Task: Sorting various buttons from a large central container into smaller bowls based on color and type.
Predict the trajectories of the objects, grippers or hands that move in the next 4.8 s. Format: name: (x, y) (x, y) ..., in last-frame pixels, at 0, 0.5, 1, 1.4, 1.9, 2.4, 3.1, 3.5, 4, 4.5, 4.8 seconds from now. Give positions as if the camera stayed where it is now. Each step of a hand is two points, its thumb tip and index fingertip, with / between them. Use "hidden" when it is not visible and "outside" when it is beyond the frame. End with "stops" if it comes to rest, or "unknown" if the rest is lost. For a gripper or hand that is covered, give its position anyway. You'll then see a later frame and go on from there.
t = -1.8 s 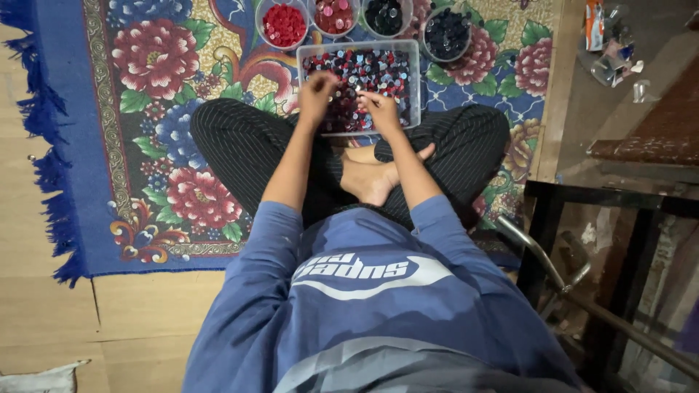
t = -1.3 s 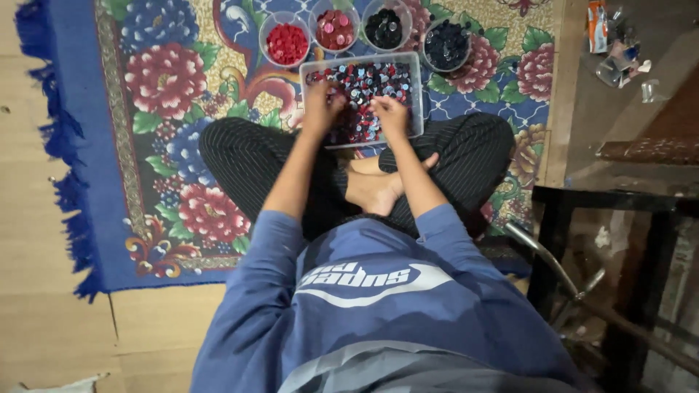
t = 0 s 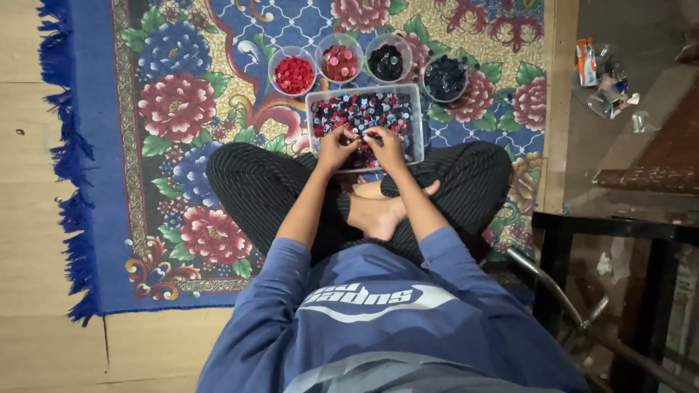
small dark blue button: (365, 135) (364, 133) (361, 139) (361, 142) (367, 136) (366, 136) (405, 114) hidden hidden hidden hidden
left hand: (359, 145)/(354, 140) (360, 144)/(358, 133) (359, 147)/(358, 138) (359, 148)/(359, 141) (354, 141)/(354, 136) (305, 85)/(292, 69) (351, 151)/(350, 144) (347, 140)/(345, 136) (351, 155)/(349, 150) (354, 151)/(357, 146) (355, 148)/(354, 141)
right hand: (364, 138)/(365, 132) (366, 137)/(361, 131) (360, 143)/(363, 137) (361, 144)/(361, 140) (367, 138)/(366, 133) (368, 140)/(367, 136) (403, 117)/(402, 113) (386, 117)/(391, 107) (367, 146)/(367, 140) (362, 141)/(360, 134) (358, 147)/(358, 138)

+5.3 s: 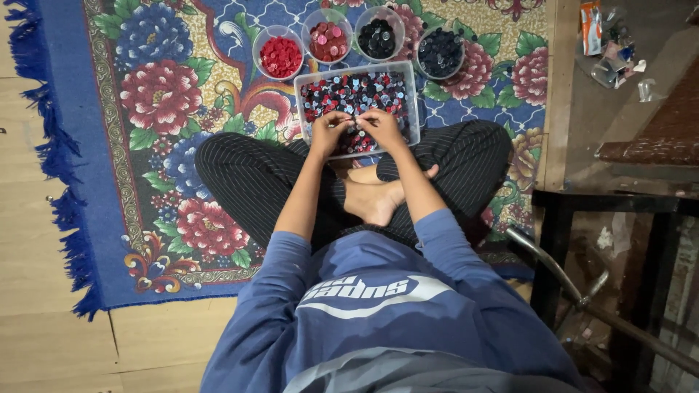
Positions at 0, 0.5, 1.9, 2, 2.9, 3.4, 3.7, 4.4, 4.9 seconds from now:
small red button: hidden hidden hidden hidden (354, 128) (355, 124) (354, 125) (356, 122) (295, 82)
left hand: (353, 126)/(351, 117) (355, 125)/(348, 117) (294, 59)/(272, 47) (297, 56)/(268, 35) (351, 133)/(351, 128) (353, 128)/(354, 123) (353, 127)/(353, 122) (354, 126)/(355, 120) (308, 86)/(311, 86)
right hand: (357, 122)/(357, 118) (370, 112)/(369, 109) (373, 119)/(365, 115) (365, 123)/(359, 117) (357, 133)/(355, 127) (357, 128)/(358, 120) (355, 130)/(358, 123) (356, 126)/(359, 122) (368, 141)/(366, 131)

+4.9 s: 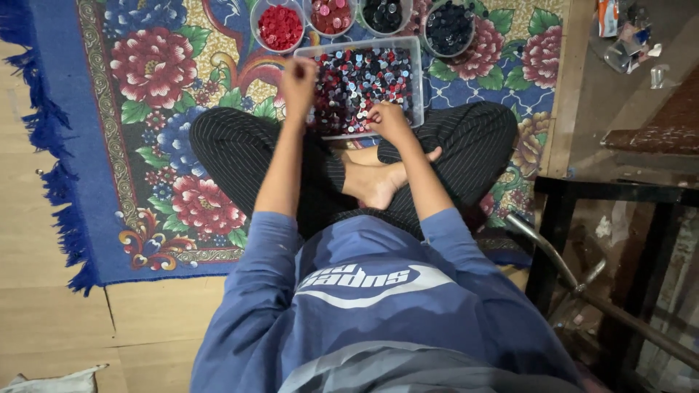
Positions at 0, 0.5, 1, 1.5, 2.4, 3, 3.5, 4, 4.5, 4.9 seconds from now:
small red button: hidden hidden hidden hidden hidden (357, 109) (358, 105) (348, 94) (339, 95) hidden
small dark blue button: hidden hidden hidden hidden hidden (361, 107) (362, 103) (374, 93) hidden hidden
left hand: (310, 67)/(314, 67) (328, 80)/(323, 69) (358, 114)/(361, 108) (349, 100)/(348, 96) (351, 112)/(350, 106) (356, 113)/(357, 107) (354, 111)/(357, 102) (346, 100)/(350, 94) (341, 99)/(340, 96) (291, 49)/(279, 33)
right hand: (371, 127)/(369, 117) (370, 124)/(365, 117) (362, 114)/(367, 96) (366, 123)/(365, 113) (359, 119)/(359, 111) (361, 117)/(360, 104) (364, 109)/(365, 98) (375, 96)/(377, 88) (430, 46)/(450, 30) (392, 93)/(394, 82)

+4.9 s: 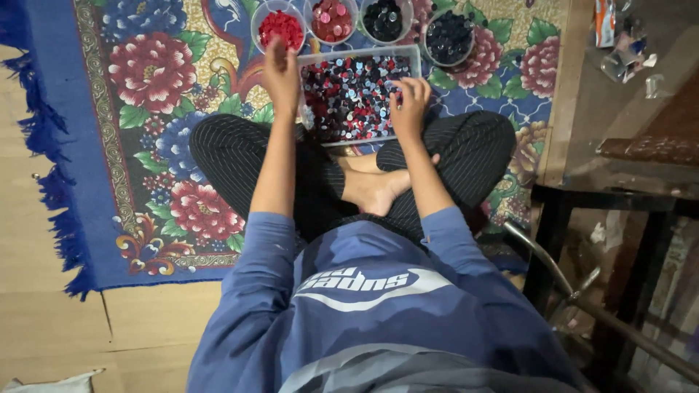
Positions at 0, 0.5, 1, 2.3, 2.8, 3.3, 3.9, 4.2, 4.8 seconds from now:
small red button: hidden hidden hidden (358, 104) (358, 106) (360, 107) (340, 87) hidden hidden
small dark blue button: hidden hidden hidden (363, 103) (364, 104) (365, 105) (370, 98) (372, 97) (414, 80)
left hand: (292, 50)/(280, 34) (348, 121)/(344, 109) (349, 118)/(347, 108) (358, 110)/(357, 103) (356, 110)/(356, 103) (358, 112)/(359, 105) (338, 88)/(341, 86) (294, 44)/(276, 27) (346, 129)/(347, 114)
right hand: (392, 95)/(394, 85) (365, 118)/(363, 108) (356, 118)/(355, 114) (365, 108)/(364, 100) (365, 102)/(368, 97) (365, 107)/(365, 100) (379, 95)/(380, 93) (376, 98)/(377, 94) (417, 77)/(417, 72)

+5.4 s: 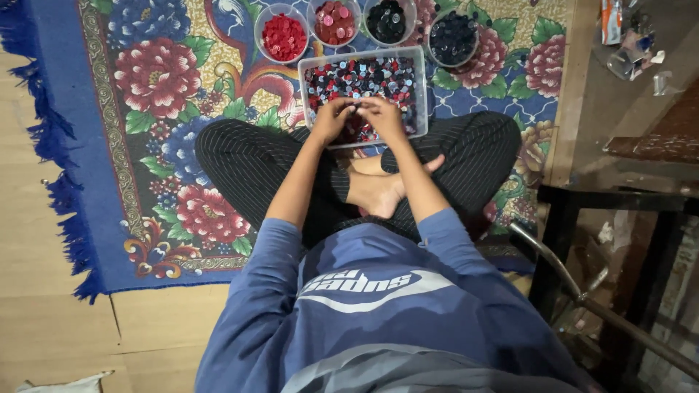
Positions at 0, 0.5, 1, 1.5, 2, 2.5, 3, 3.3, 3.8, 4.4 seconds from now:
small dark blue button: (357, 104) (361, 104) (362, 103) (359, 105) (362, 103) (375, 97) (374, 97) (372, 98) (373, 98) (446, 46)
left hand: (353, 109)/(358, 102) (354, 111)/(361, 102) (354, 111)/(359, 103) (358, 111)/(363, 99) (359, 110)/(361, 99) (356, 121)/(355, 111) (356, 128)/(355, 116) (357, 126)/(355, 116) (355, 126)/(354, 114) (360, 119)/(358, 113)
right hand: (356, 110)/(359, 99) (363, 109)/(363, 101) (364, 107)/(364, 103) (361, 110)/(361, 102) (363, 109)/(367, 100) (372, 99)/(377, 92) (372, 98)/(377, 91) (370, 99)/(375, 92) (371, 100)/(375, 93) (439, 47)/(446, 43)

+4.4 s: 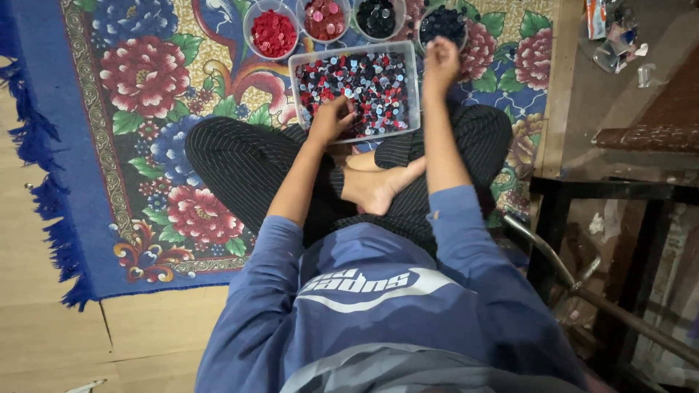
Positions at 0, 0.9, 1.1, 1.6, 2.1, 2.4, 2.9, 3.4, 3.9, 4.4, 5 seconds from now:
left hand: (352, 117)/(349, 111) (360, 116)/(357, 107) (351, 108)/(349, 100) (288, 51)/(275, 38) (338, 132)/(335, 114) (342, 116)/(342, 108) (338, 101)/(327, 78) (331, 116)/(311, 96) (365, 133)/(364, 126) (345, 123)/(335, 131) (336, 110)/(334, 109)
right hand: (429, 42)/(436, 38) (358, 107)/(357, 100) (366, 100)/(362, 94) (369, 101)/(364, 93) (354, 126)/(353, 109) (356, 116)/(352, 105) (379, 105)/(374, 84) (376, 105)/(368, 89) (375, 106)/(366, 91) (362, 129)/(353, 131) (372, 111)/(364, 111)

